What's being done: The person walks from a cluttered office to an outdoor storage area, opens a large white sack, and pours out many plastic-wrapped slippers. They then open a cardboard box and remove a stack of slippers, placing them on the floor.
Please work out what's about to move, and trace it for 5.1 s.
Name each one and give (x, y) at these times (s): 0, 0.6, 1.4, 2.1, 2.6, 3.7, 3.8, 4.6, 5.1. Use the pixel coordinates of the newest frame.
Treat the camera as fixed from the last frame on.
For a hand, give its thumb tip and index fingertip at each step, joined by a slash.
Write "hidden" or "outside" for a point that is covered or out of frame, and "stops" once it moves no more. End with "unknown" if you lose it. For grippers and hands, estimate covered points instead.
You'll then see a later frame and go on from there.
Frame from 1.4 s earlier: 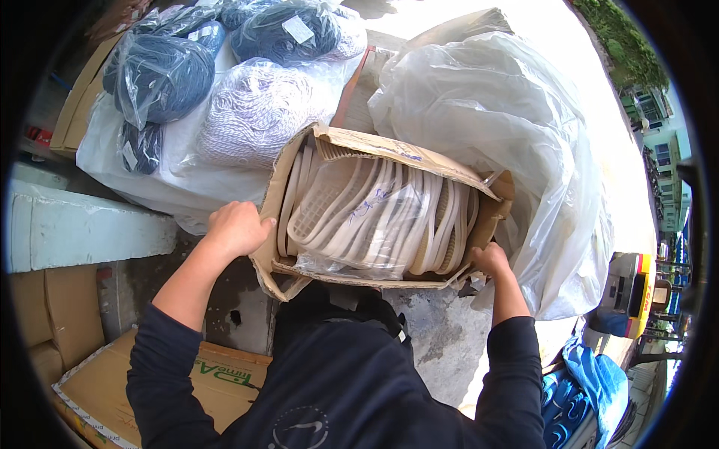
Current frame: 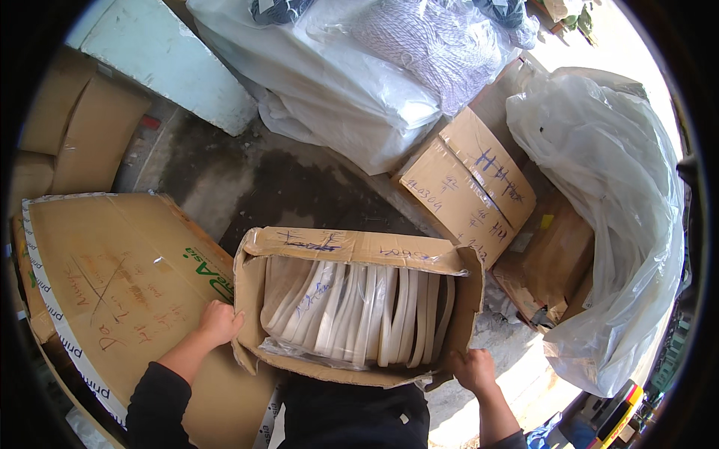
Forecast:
worn cardboard box of shoe soles: (357, 305) (353, 250) (329, 238) stops
cardboard box with blue handwriting: (466, 185) (466, 185) (466, 200) (471, 197) (472, 192) (467, 195) stops
plastic bag of white shoe soles: hidden hidden (535, 158) (535, 158) (502, 165) (491, 187) (492, 186) (490, 195) (512, 201)
left hand: (242, 314)/(230, 321) (279, 226)/(271, 229) (464, 218)/(460, 217) (416, 162)/(403, 134) (436, 186)/(423, 157) (482, 224)/(465, 192) (479, 230)/(461, 198) (484, 242)/(479, 234) (417, 287)/(414, 291)
right hand: (452, 354)/(463, 365) (394, 308)/(400, 317) (453, 251)/(451, 255) (495, 254)/(500, 257) (528, 182)/(537, 184) (498, 202)/(505, 204) (499, 201)/(503, 205) (519, 223)/(516, 229) (539, 204)/(549, 217)

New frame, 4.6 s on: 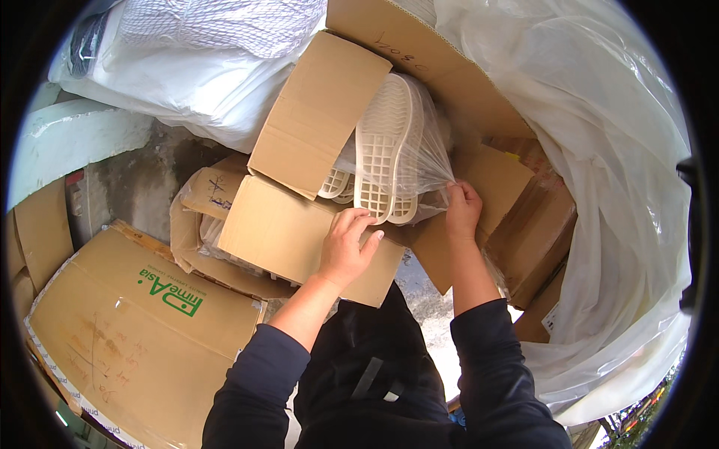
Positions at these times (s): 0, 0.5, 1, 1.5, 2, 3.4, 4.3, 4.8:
plastic bag of white shoe soles: (393, 152) (391, 190) (344, 332) (321, 407) (306, 396) (271, 327) stops
left hand: (378, 233)/(373, 219) (301, 294)/(305, 293) (265, 322)/(287, 297) (319, 357)/(329, 341) (315, 363)/(325, 355) (271, 339)/(287, 337) stops
right hand: (452, 182)/(447, 192) (438, 201)/(461, 225) outside outside (344, 403)/(360, 411) (274, 375)/(282, 377) (278, 386)/(285, 388) (278, 388)/(284, 387)

